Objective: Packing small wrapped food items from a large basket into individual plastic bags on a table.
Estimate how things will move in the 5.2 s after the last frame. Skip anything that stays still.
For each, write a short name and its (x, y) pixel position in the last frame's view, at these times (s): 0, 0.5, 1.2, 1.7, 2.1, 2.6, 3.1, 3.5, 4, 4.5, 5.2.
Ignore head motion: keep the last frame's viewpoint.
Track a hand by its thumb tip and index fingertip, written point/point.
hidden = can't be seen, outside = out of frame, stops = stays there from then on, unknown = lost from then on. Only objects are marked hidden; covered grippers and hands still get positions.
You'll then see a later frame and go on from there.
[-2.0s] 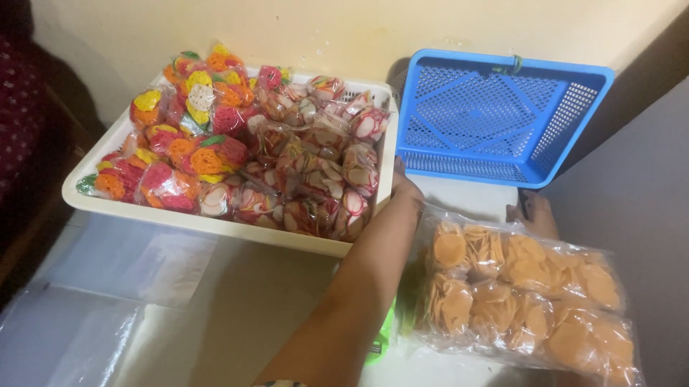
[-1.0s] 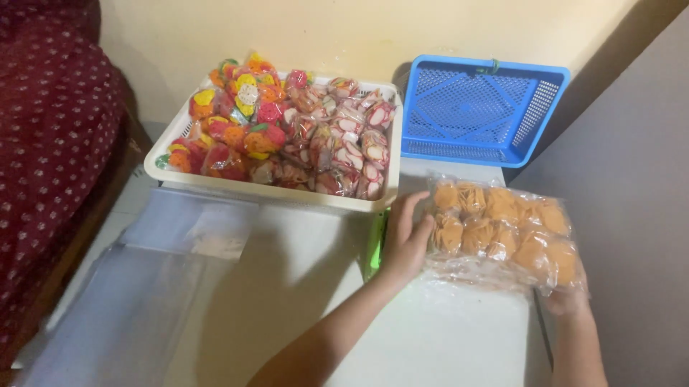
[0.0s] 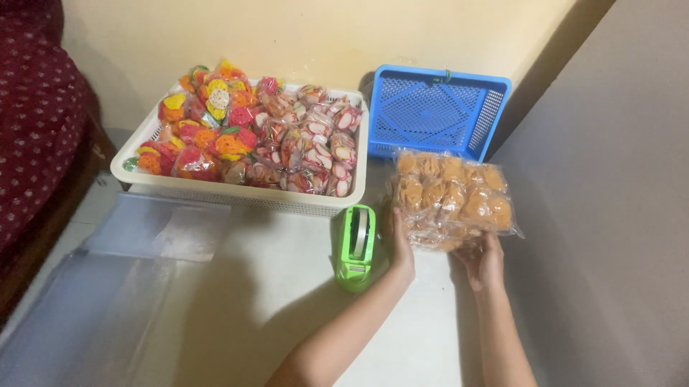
stack of bagged orange crackers: (451, 200) (438, 157) (434, 135) (433, 134) (433, 132) (425, 125) (394, 145) stops
clear plastic bag: (86, 320) (86, 320) (86, 320) (86, 320) (86, 320) (86, 320) (86, 320) (145, 323) (135, 321) (127, 333) (178, 327)
left hand: (391, 201)/(383, 197) (390, 161)/(391, 165) (385, 142)/(387, 144) (385, 137)/(385, 143) (386, 134)/(384, 141) (386, 150)/(382, 153) (276, 243)/(283, 229) (117, 336)/(96, 316) (90, 343)/(91, 324) (93, 367)/(90, 318) (154, 347)/(163, 324)
right hand: (483, 226)/(476, 221) (471, 180)/(461, 178) (465, 159)/(458, 158) (464, 153)/(457, 153) (463, 155)/(458, 156) (452, 177)/(458, 178) (348, 230)/(347, 226) (181, 331)/(176, 309) (132, 363)/(138, 338) (163, 319)/(169, 313) (245, 321)/(261, 288)

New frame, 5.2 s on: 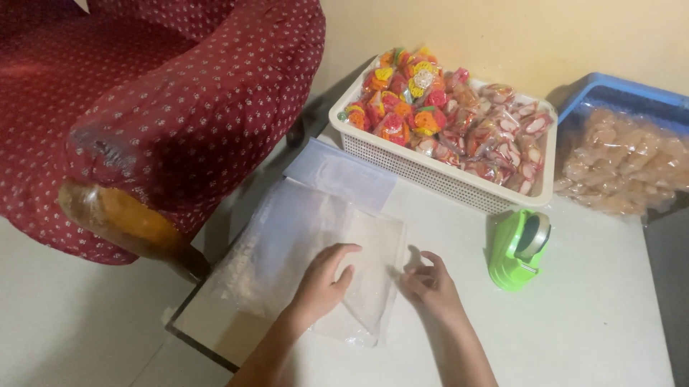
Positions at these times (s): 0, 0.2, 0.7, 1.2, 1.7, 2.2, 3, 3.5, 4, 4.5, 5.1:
clear plastic bag: (328, 263) (338, 267) (340, 266) (350, 280) (405, 324) (403, 306) (403, 301) (402, 292) (406, 294) (404, 297) (438, 297)
left hand: (350, 267)/(359, 252) (319, 268)/(339, 245) (364, 297)/(379, 273) (316, 277)/(328, 258) (376, 325)/(395, 318) (419, 329)/(417, 290) (414, 299)/(410, 279) (423, 305)/(432, 291) (428, 307)/(445, 291) (433, 307)/(451, 298) (428, 277)/(436, 243)
right hand: (405, 277)/(419, 254) (414, 274)/(424, 256) (344, 322)/(380, 259) (408, 311)/(404, 285) (494, 353)/(487, 348) (488, 299)/(489, 281) (499, 325)/(514, 317) (496, 309)/(489, 328) (490, 334)/(470, 317) (449, 343)/(421, 317) (420, 274)/(430, 238)

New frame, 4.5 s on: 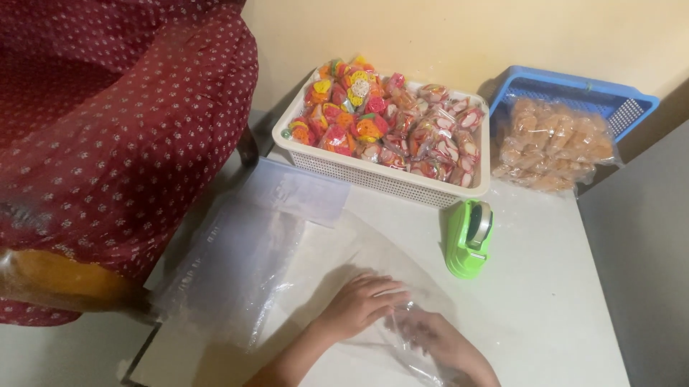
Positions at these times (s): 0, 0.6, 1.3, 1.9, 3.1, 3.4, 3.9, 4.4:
clear plastic bag: (371, 301) (402, 296) (394, 293) (390, 292) (422, 291) (415, 288) (384, 307) (391, 304)
left hand: (394, 308)/(410, 297) (385, 280)/(388, 246) (379, 282)/(389, 272) (382, 290)/(392, 276) (361, 261)/(363, 246) (339, 260)/(331, 233) (289, 272)/(287, 263) (404, 307)/(417, 293)
right hand: (416, 340)/(388, 319) (376, 279)/(384, 242) (381, 281)/(393, 251) (384, 287)/(424, 256) (462, 296)/(437, 274) (433, 298)/(413, 277) (433, 318)/(411, 301) (434, 325)/(412, 311)

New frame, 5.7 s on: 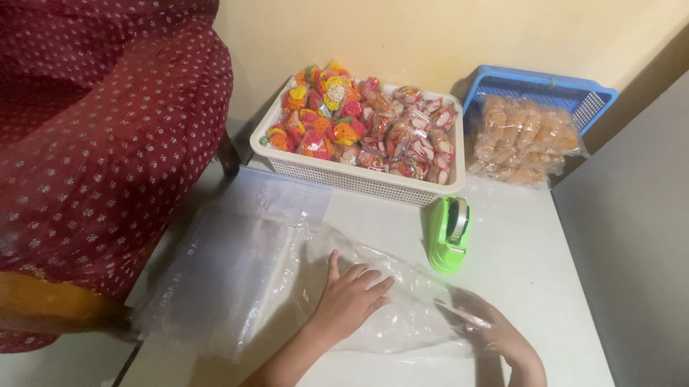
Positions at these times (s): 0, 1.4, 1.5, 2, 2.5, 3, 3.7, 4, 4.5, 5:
green tape dispenser: (448, 233) (449, 236) (451, 233) (453, 218) stops
red and white cracker packet: hidden hidden hidden hidden hidden hidden (408, 141) (402, 139) (479, 194) (499, 310)
left hand: (386, 300)/(389, 281) (448, 214)/(431, 232) (450, 208)/(433, 228) (442, 208)/(442, 215) (442, 209)/(442, 214) (429, 207)/(431, 212) (400, 136)/(400, 137) (396, 136)/(395, 134) (436, 267)/(439, 235) (404, 308)/(403, 276)
right hand: (466, 335)/(453, 291) (443, 262)/(465, 238) (437, 259)/(458, 237) (447, 239)/(466, 217) (439, 239)/(457, 215) (481, 206)/(483, 199) (396, 152)/(407, 141) (393, 145)/(403, 132) (478, 194)/(493, 181) (515, 299)/(511, 299)

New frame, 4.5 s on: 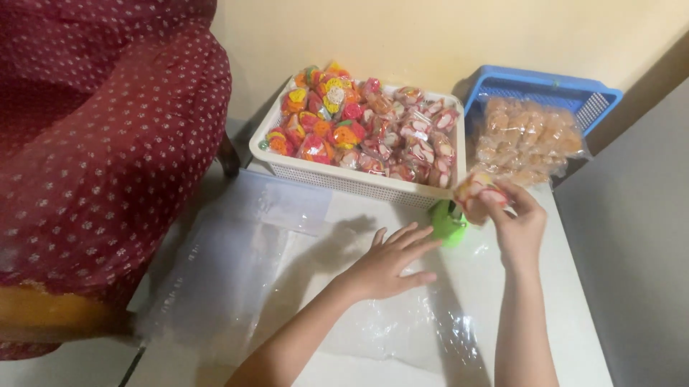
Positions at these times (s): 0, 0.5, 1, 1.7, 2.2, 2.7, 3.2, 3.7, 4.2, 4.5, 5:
red and white cracker packet: (479, 197) (501, 315) (482, 320) (509, 318) (462, 321) (507, 324) (517, 330) (425, 290) hidden hidden hidden
left hand: (435, 273)/(439, 240) (403, 311)/(403, 279) (395, 299)/(399, 297) (390, 292)/(394, 292) (397, 294)/(405, 292) (394, 290)/(401, 288) (393, 289)/(399, 287) (397, 292)/(410, 284) (394, 281)/(399, 280) (394, 279)/(400, 279) (392, 277)/(398, 274)
right hand: (478, 196)/(494, 184) (515, 301)/(511, 301) (486, 308)/(491, 302) (525, 310)/(531, 310) (471, 311)/(466, 304) (521, 311)/(517, 310) (533, 318)/(527, 315) (427, 282)/(439, 290) (432, 302)/(435, 278) (468, 296)/(453, 281) (491, 292)/(476, 285)

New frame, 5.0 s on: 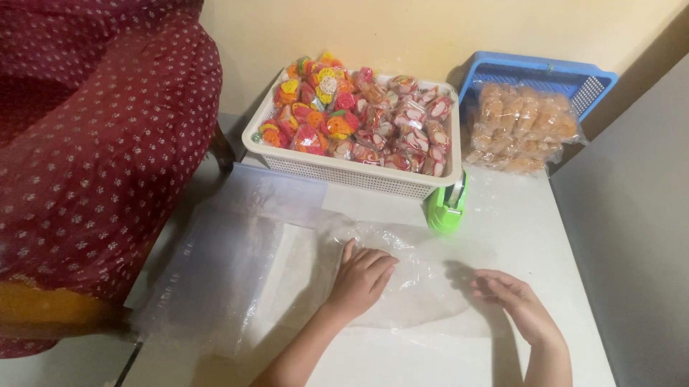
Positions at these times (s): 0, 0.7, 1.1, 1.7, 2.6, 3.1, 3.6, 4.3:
red and white cracker packet: hidden hidden (429, 134) (446, 155) (477, 295) (426, 289) (408, 286) (408, 286)
left hand: (390, 267)/(395, 264) (398, 181)/(405, 178) (411, 142)/(403, 134) (442, 191)/(448, 167) (425, 278)/(430, 281) (426, 282)/(430, 285) (427, 236)/(437, 231) (428, 148)/(425, 144)
right hand: (490, 281)/(475, 275) (460, 186)/(455, 184) (408, 155)/(413, 132) (444, 171)/(464, 148) (485, 286)/(479, 300) (459, 301)/(444, 286) (488, 242)/(476, 236) (426, 147)/(441, 135)

